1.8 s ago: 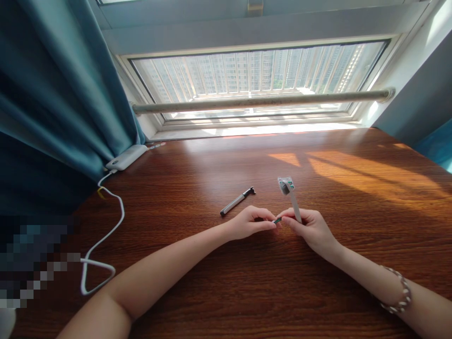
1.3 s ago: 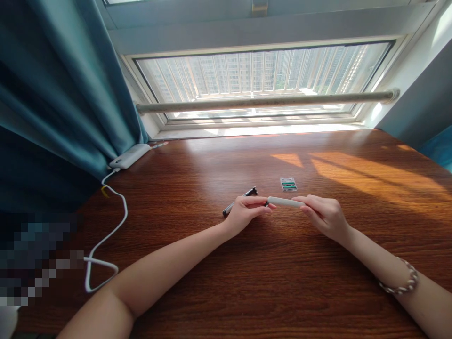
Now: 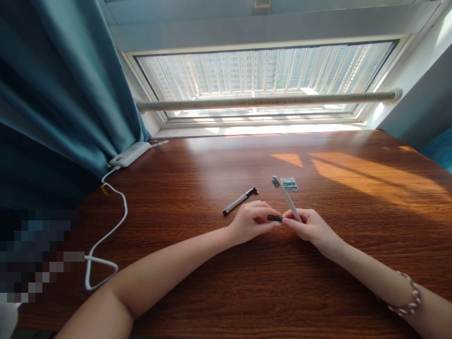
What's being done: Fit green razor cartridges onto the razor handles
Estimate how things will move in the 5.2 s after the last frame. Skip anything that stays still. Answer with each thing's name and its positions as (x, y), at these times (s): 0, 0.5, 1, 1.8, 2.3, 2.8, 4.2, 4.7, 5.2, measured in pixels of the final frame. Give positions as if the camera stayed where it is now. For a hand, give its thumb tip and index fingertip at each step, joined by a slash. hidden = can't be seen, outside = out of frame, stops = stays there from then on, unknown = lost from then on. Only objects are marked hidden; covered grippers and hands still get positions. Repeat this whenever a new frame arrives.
green and black razor cartridge: (275, 218) (274, 211) (269, 202) (268, 200) (265, 198) (266, 198) stops
left hand: (279, 227)/(282, 218) (275, 218)/(278, 212) (270, 210)/(272, 202) (268, 207)/(269, 199) (270, 206)/(268, 201) (269, 205)/(270, 200) (265, 202)/(274, 195) (267, 204)/(272, 193) (270, 209)/(271, 195)
right hand: (283, 220)/(281, 225) (296, 210)/(290, 213) (304, 206)/(301, 202) (302, 205)/(300, 203) (299, 208)/(297, 204) (300, 210)/(297, 202) (299, 206)/(296, 203) stops

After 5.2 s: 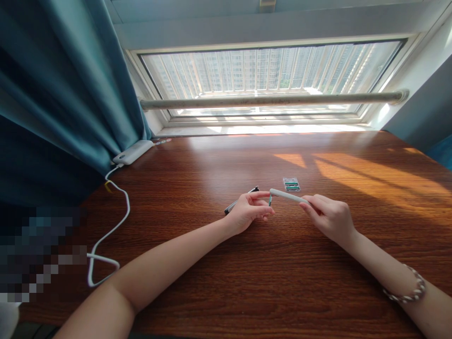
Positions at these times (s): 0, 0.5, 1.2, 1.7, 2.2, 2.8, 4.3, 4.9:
green and black razor cartridge: (270, 201) (269, 200) (274, 204) (281, 221) (275, 209) (276, 211) (268, 200) (263, 194)
left hand: (272, 210)/(273, 195) (272, 210)/(271, 197) (277, 218)/(281, 201) (282, 233)/(288, 223) (278, 217)/(280, 213) (276, 215)/(280, 210) (272, 213)/(266, 190) (255, 190)/(266, 189)
right hand: (303, 207)/(301, 203) (302, 210)/(299, 205) (303, 203)/(298, 205) (287, 221)/(285, 218) (302, 213)/(297, 209) (294, 212)/(291, 209) (298, 216)/(293, 209) (302, 203)/(297, 197)

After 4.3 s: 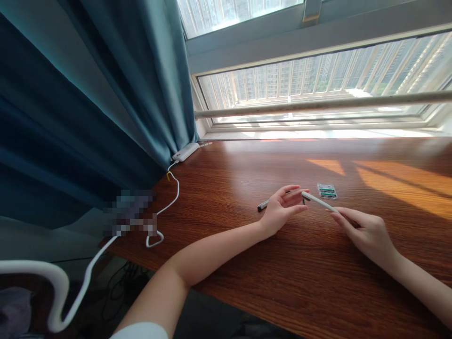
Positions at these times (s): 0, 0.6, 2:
white toothbrush: (324, 204) (326, 199) (339, 207)
green and black razor cartridge: (303, 199) (298, 193) (326, 221)
left hand: (307, 210)/(300, 189) (290, 188)/(300, 189) (320, 224)/(323, 219)
right hand: (334, 220)/(328, 213) (339, 207)/(333, 202) (332, 226)/(325, 219)

